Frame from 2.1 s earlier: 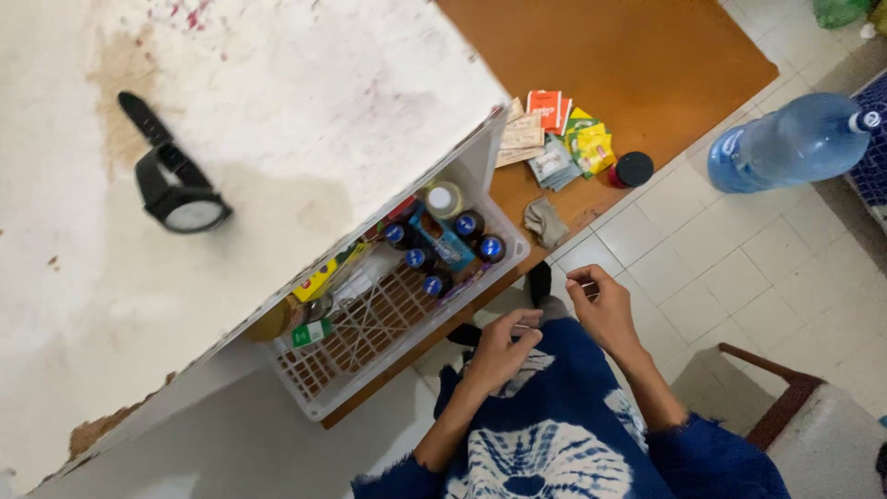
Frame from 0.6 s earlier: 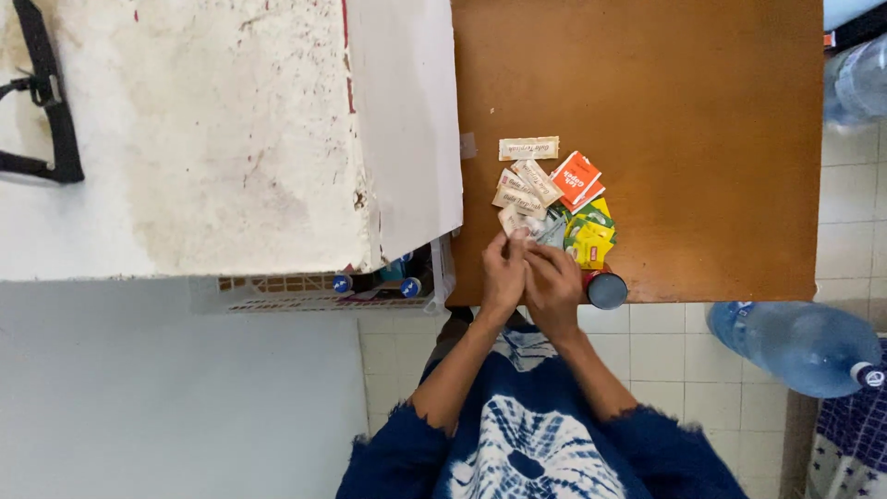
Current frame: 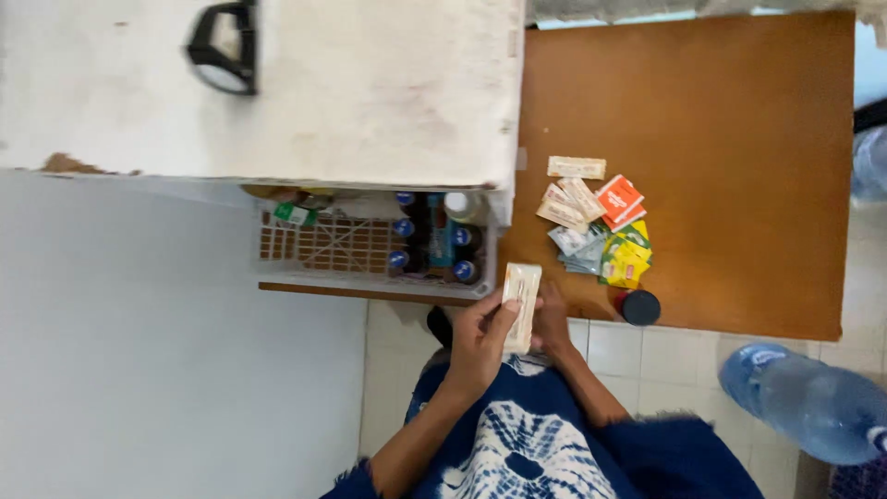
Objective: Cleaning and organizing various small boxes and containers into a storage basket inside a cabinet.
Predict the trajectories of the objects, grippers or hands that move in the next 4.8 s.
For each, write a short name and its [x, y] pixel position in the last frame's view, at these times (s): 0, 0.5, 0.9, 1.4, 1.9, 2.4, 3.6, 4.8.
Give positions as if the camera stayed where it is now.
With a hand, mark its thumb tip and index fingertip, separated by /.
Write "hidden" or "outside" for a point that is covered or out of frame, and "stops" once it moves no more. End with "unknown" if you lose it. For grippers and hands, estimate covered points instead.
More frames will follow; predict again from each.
grey cleaning cloth: hidden [364, 349] [305, 325] [314, 333] [333, 348] [397, 318] [316, 327] [413, 364]
beige sugar sachet: [520, 306] [399, 306] [302, 366] [327, 361] [359, 379] hidden hidden [367, 329]
left hand: [514, 303]/[531, 290] [378, 316]/[407, 293] [315, 332]/[346, 307] [317, 319]/[367, 308] [379, 365]/[394, 331] [394, 348]/[405, 346] [291, 289]/[354, 253] [352, 289]/[398, 278]
right hand: [530, 296]/[532, 283] [388, 359]/[386, 345] [335, 329]/[329, 307] [342, 346]/[314, 306] [361, 334]/[338, 318] [396, 338]/[397, 321] [311, 365]/[308, 315] [414, 397]/[397, 371]

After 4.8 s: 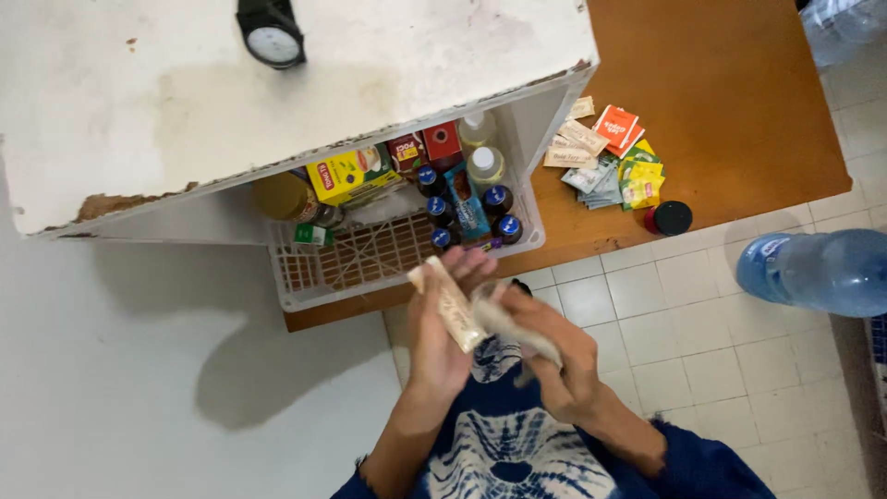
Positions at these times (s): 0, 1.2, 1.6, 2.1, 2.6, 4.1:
grey cleaning cloth: [507, 324] [574, 231] stops
beige sugar sachet: [452, 304] [465, 293] [389, 307] [338, 257] [360, 243] [372, 242]
left hand: [424, 269]/[463, 250] [462, 277]/[473, 290] [392, 290]/[408, 287] [284, 289]/[281, 274] [292, 283]/[286, 269] [288, 283]/[289, 270]
right hand: [522, 354]/[500, 332] [583, 240]/[583, 232] [423, 331]/[423, 305] [368, 269]/[371, 247] [386, 254]/[384, 244] [385, 279]/[383, 260]

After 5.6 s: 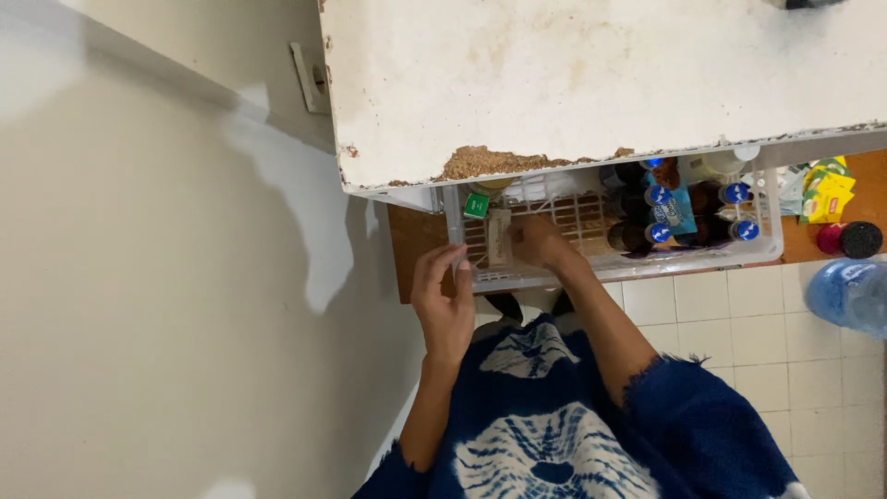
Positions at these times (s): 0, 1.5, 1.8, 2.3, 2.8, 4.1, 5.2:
grey cleaning cloth: [749, 241] [749, 241] [749, 241] [749, 241] [749, 241] [717, 234] [880, 347]
beige sugar sachet: [499, 237] [532, 216] stops
beige sugar sachet: hidden hidden hidden [738, 165] [738, 165] [824, 244] [797, 369]
left hand: [466, 262]/[465, 249] [525, 264]/[526, 249] [748, 316]/[750, 296] [794, 257]/[785, 238] [734, 213]/[716, 188] [832, 249]/[821, 239] [802, 376]/[792, 343]
right hand: [517, 245]/[509, 239] [620, 273]/[610, 242] [839, 289]/[842, 265] [787, 230]/[782, 221] [760, 167]/[776, 147] [725, 259]/[716, 255] outside/[882, 331]

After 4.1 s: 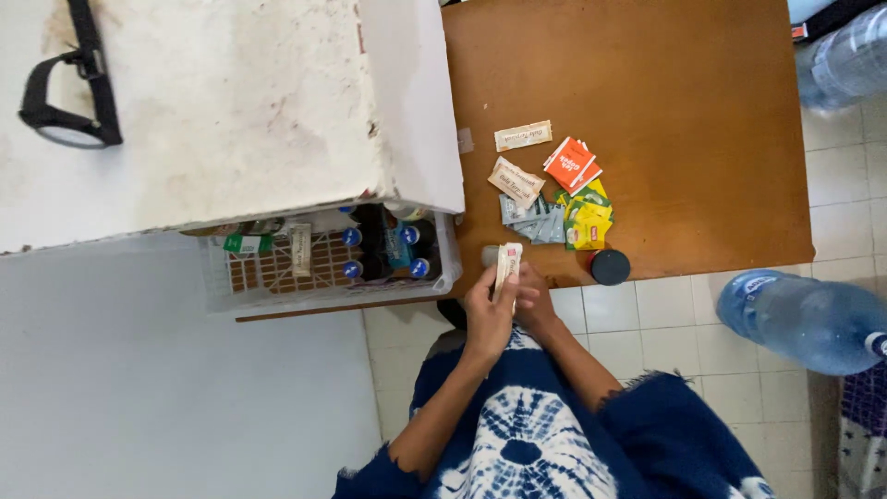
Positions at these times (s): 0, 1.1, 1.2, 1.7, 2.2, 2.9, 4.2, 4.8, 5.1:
grey cleaning cloth: [492, 258] [442, 361] [466, 363] [498, 348] [435, 371] [412, 383] [463, 355] [514, 246] [501, 241]
beige sugar sachet: [507, 272] [414, 385] [419, 381] [441, 390] [429, 369] [391, 349] [384, 359] [399, 348] [376, 353]
left hand: [514, 276]/[522, 266] [416, 388]/[435, 360] [410, 384]/[430, 360] [427, 392]/[447, 397] [417, 363]/[455, 346] [374, 330]/[420, 317] [370, 338]/[398, 327] [381, 333]/[404, 318] [370, 341]/[389, 331]
right hand: [508, 280]/[504, 276] [454, 358]/[463, 352] [476, 362]/[484, 355] [502, 365]/[505, 365] [435, 390]/[440, 394] [417, 425]/[397, 419] [472, 399]/[458, 370] [506, 267]/[506, 252] [498, 272]/[502, 254]

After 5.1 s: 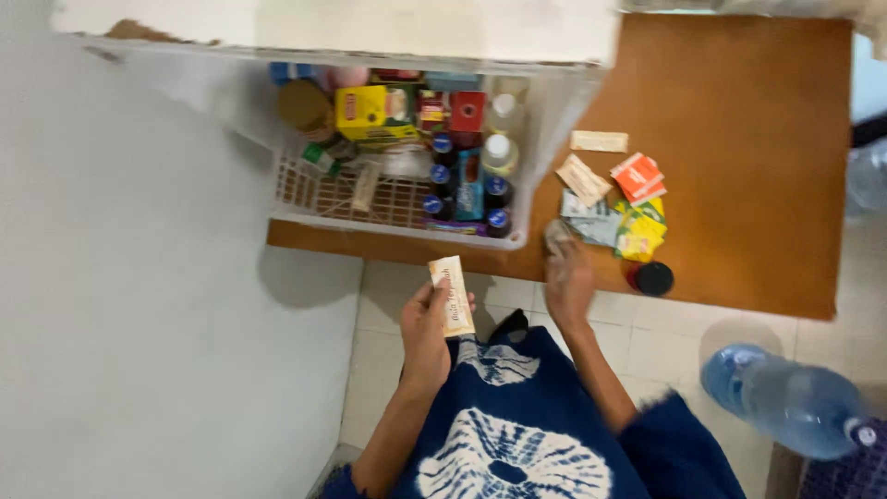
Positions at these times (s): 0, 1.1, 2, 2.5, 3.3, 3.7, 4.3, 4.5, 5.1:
grey cleaning cloth: [557, 236] [571, 269] [571, 269] [571, 269] [571, 269] [568, 257] [565, 241] [546, 249] [457, 283]
beige sugar sachet: [450, 295] [387, 208] [368, 192] [375, 200] stops
orange tea sachet: [635, 175] [635, 175] [635, 175] [635, 175] [638, 187] [655, 196] [629, 241] [584, 261] [422, 294]
left hand: [442, 283]/[459, 281] [298, 198]/[307, 182] [295, 195]/[303, 181] [487, 267]/[500, 260] [626, 244]/[627, 235] [623, 223]/[603, 208] [617, 248]/[619, 227] [567, 265]/[581, 244] [417, 306]/[445, 285]
right hand: [555, 260]/[564, 244] [397, 210]/[401, 213] [381, 199]/[393, 203] [564, 262]/[570, 245] [626, 210]/[649, 182] [645, 215]/[676, 185] [561, 280]/[569, 264] [549, 285]/[558, 274] [445, 303]/[458, 287]

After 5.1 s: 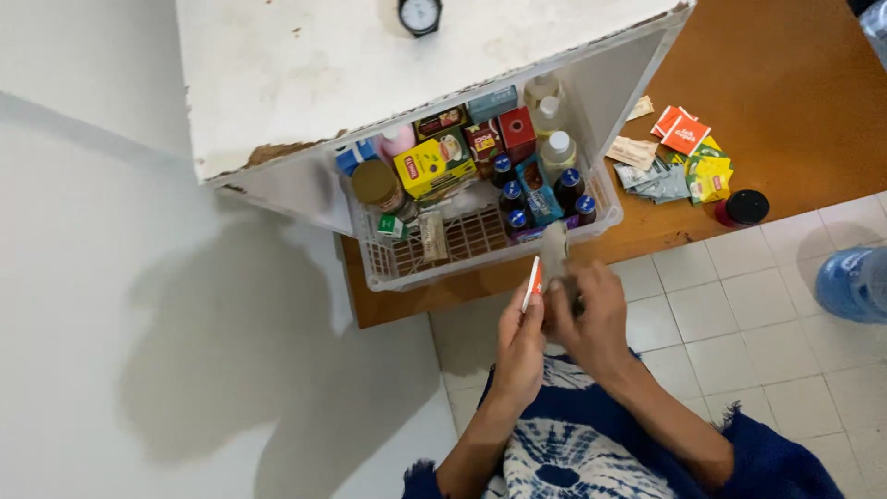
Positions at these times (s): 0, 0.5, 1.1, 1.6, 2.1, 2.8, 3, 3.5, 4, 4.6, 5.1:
grey cleaning cloth: [556, 266] [577, 272] [598, 282] [595, 252] [500, 302] [513, 278] [507, 290] [469, 254] [507, 263] [623, 256] [637, 206]
orange tea sachet: [534, 284] [545, 313] [560, 304] [516, 286] [432, 275] [447, 273] [453, 278] [447, 276] [482, 285] [576, 250] [572, 252]
left hand: [535, 296]/[548, 270] [527, 317]/[540, 311] [563, 316]/[570, 299] [515, 285]/[518, 262] [415, 276]/[440, 253] [432, 280]/[456, 250] [432, 278]/[458, 250] [442, 282]/[464, 268] [465, 281]/[497, 266] [545, 250]/[571, 244] [540, 255]/[549, 253]
right hand: [560, 283]/[566, 263] [598, 266]/[595, 274] [600, 296]/[600, 282] [592, 280]/[604, 271] [507, 318]/[500, 305] [502, 256]/[506, 240] [488, 273]/[489, 269] [474, 296]/[463, 283] [501, 273]/[505, 256] [626, 289]/[626, 271] [617, 231]/[627, 209]

